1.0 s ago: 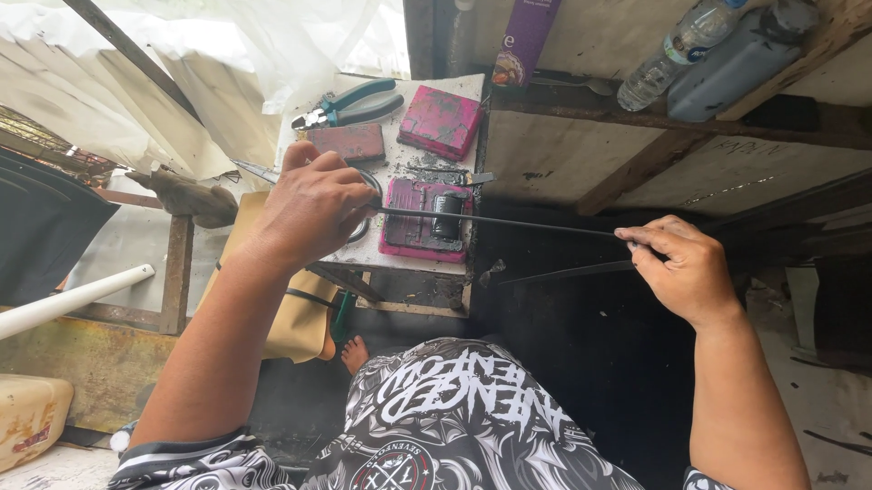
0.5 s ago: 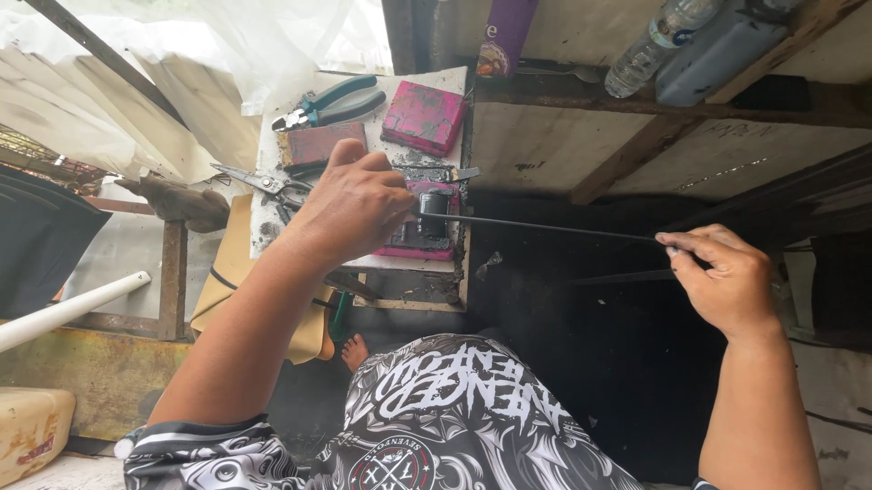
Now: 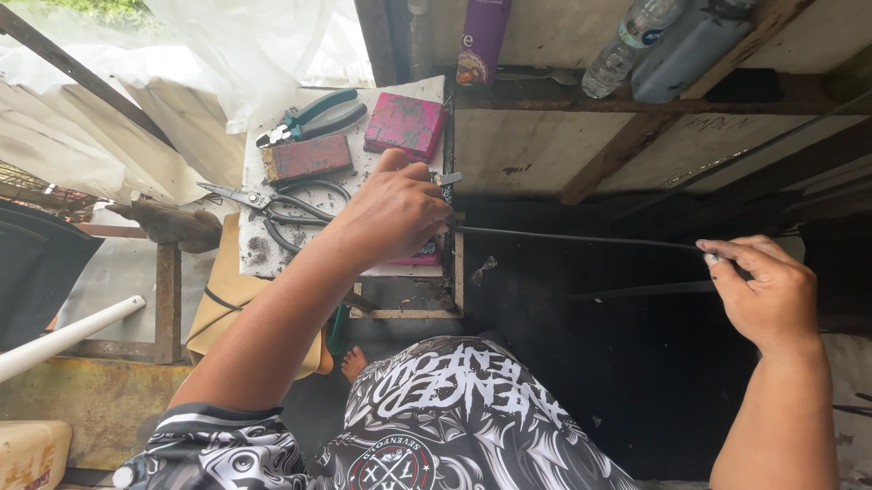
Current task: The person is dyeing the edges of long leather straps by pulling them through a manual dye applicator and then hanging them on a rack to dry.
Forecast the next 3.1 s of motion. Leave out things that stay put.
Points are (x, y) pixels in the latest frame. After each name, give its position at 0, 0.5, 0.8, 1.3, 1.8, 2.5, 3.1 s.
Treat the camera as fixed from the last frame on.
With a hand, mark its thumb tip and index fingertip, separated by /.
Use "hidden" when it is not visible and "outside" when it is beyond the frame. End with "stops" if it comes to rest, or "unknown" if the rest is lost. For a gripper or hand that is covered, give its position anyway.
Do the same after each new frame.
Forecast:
long black leather strap: (620, 241) (677, 243) (690, 285) (665, 205) (645, 201) (586, 210) (530, 237)
left hand: (444, 226)/(429, 227) (462, 248)/(456, 247) (450, 264)/(440, 274) (445, 263)/(418, 275) (422, 257)/(412, 270) (353, 245)/(358, 250) (309, 275)/(312, 270)
right hand: (712, 258)/(705, 242) (795, 303)/(788, 285) (828, 303)/(819, 289) (751, 263)/(748, 243) (723, 257)/(716, 241) (682, 252)/(669, 237) (656, 278)/(644, 255)

